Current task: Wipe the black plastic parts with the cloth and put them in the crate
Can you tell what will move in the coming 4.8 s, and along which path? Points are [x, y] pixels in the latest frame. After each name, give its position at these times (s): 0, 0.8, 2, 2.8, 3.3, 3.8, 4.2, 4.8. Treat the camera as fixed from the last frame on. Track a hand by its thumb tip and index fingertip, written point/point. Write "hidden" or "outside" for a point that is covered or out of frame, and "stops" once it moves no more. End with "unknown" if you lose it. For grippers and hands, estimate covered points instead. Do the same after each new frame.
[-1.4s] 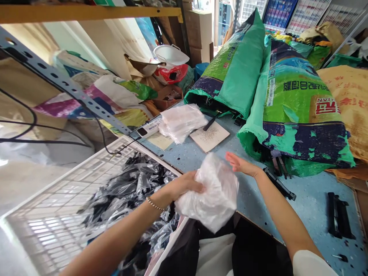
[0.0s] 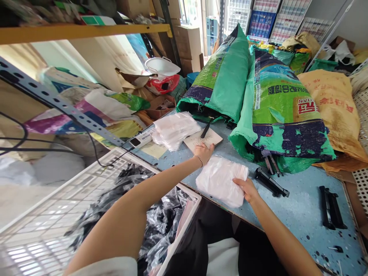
small stack of clear plastic bags: [222, 180] [218, 170] [219, 173] stops
beige rectangular board: [203, 141] [204, 143] [209, 151] stops
small hammer with black handle: [206, 130] [206, 130] [195, 147] [194, 152] stops
black plastic part: [271, 183] [271, 183] [271, 183] [271, 183] [271, 183] [271, 183] [264, 185] [278, 197]
left hand: [205, 159]/[214, 145] [208, 157]/[215, 152] [183, 150]/[180, 153] unknown
right hand: [233, 181]/[234, 177] [222, 169]/[224, 166] [243, 191]/[242, 187] unknown

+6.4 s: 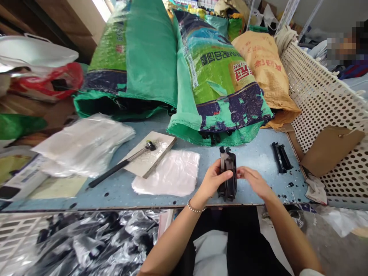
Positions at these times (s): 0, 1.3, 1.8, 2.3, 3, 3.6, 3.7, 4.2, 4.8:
black plastic part: [223, 175] [245, 180] stops
black plastic part: [231, 173] [219, 181] [225, 182] [232, 182] stops
black plastic part: hidden hidden [230, 177] [232, 181] [217, 179] [220, 187] stops
black plastic part: hidden hidden hidden hidden hidden hidden [232, 140] [228, 188] [203, 180]
left hand: [235, 170]/[232, 165] [218, 172]/[213, 160] [238, 172]/[233, 159] [234, 180]/[233, 167] [216, 166]/[220, 168] [219, 177]/[213, 164] [217, 173]/[211, 161] [232, 182]/[235, 177] [203, 171]/[199, 166]
right hand: [237, 171]/[232, 176] [236, 129]/[236, 126] [239, 187]/[230, 185] [235, 175]/[231, 155] [219, 202]/[223, 203] [222, 128]/[221, 132] [229, 134]/[226, 139] [235, 177]/[237, 173] [221, 188]/[223, 187]

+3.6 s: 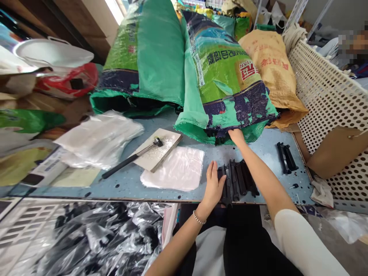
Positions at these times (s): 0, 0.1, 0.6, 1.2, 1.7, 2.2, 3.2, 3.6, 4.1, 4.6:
black plastic part: [224, 185] [225, 185] [225, 185] [224, 184] [233, 180] stops
black plastic part: hidden [236, 139] [232, 186] [207, 178] [221, 182] hidden hidden hidden hidden hidden
black plastic part: hidden hidden hidden hidden hidden [233, 173] [224, 183] [218, 186] stops
left hand: [223, 175]/[217, 162] [221, 171]/[216, 160] [236, 180]/[239, 176] [207, 169]/[203, 164] [219, 177]/[213, 164] [230, 174]/[229, 164] [231, 195]/[224, 169] [223, 186]/[222, 169] [226, 191]/[218, 166] [223, 191]/[219, 167]
right hand: [227, 127]/[226, 131] [234, 133]/[231, 138] [239, 175]/[241, 171] [225, 186]/[227, 185] [223, 132]/[222, 134] [235, 182]/[236, 169] [230, 178]/[236, 179] [229, 178]/[232, 174] [233, 167]/[228, 182] [228, 168]/[232, 185]

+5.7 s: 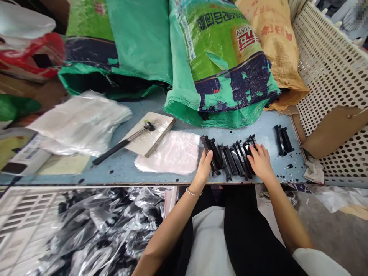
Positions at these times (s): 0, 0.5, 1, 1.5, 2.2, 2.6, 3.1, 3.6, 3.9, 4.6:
black plastic part: [226, 163] [226, 163] [226, 163] [226, 163] [226, 163] [226, 163] [226, 163] [226, 163] [226, 163] [213, 160]
black plastic part: [211, 155] [221, 154] [194, 133] [197, 128] [202, 139] [195, 167] [200, 167] [201, 173] [175, 188] hidden
clear plastic bag: hidden hidden [183, 153] [185, 153] [182, 151] [176, 148] [181, 154] [194, 161] [176, 179] hidden
left hand: [211, 151]/[211, 146] [192, 154]/[190, 155] [182, 152]/[183, 159] [186, 156]/[186, 149] [169, 160]/[177, 146] [169, 167]/[172, 148] [180, 190]/[189, 177] [188, 185]/[201, 171] [175, 209]/[178, 196] [179, 177]/[182, 177]
right hand: [248, 156]/[248, 147] [220, 171]/[221, 159] [197, 143]/[194, 143] [200, 139]/[197, 139] [204, 155]/[199, 152] [208, 169]/[197, 180] [210, 171]/[199, 185] [207, 175]/[203, 179] [199, 204]/[195, 183] [225, 169]/[223, 157]

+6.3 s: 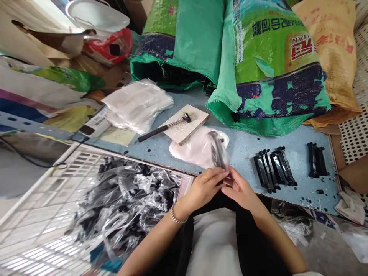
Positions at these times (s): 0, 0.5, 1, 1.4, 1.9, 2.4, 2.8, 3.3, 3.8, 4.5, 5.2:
black plastic part: [264, 171] [262, 165] [251, 172] [245, 154] [229, 164] [223, 161] [241, 162] [232, 164] [224, 163] [231, 158] [173, 201]
clear plastic bag: hidden hidden hidden [214, 144] [212, 146] [212, 143] [213, 146] [214, 144] [213, 143] [233, 152] [181, 194]
left hand: [218, 186]/[228, 173] [191, 195]/[183, 200] [219, 154]/[216, 154] [214, 151]/[211, 157] [205, 148]/[208, 150] [204, 152]/[207, 142] [215, 151]/[214, 142] [210, 150]/[211, 147] [201, 153]/[210, 140] [229, 181]/[232, 168] [159, 211]/[169, 196]
right hand: [222, 189]/[220, 168] [256, 176]/[262, 163] [257, 164]/[244, 154] [249, 164]/[248, 160] [235, 165]/[226, 173] [231, 164]/[220, 173] [247, 164]/[234, 173] [238, 166]/[226, 173] [231, 164]/[218, 174] [234, 166]/[230, 173] [217, 212]/[208, 212]

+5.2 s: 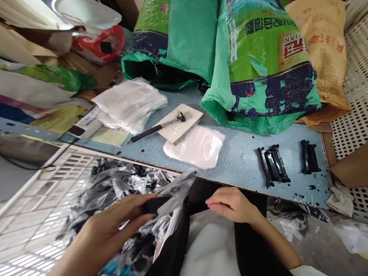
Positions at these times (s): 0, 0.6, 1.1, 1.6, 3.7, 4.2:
black plastic part: [279, 163] [279, 163] [279, 163] [279, 163] [278, 160] [256, 159]
black plastic part: [267, 166] [261, 164] [252, 163] [233, 159] hidden hidden
left hand: [152, 210]/[162, 195] [155, 196]/[153, 200] [199, 180]/[201, 180] [208, 148]/[206, 151] unknown
right hand: [211, 209]/[202, 210] [262, 173]/[264, 161] [251, 174]/[255, 169] [241, 167]/[235, 170] [279, 169]/[283, 162] [264, 161]/[261, 151]

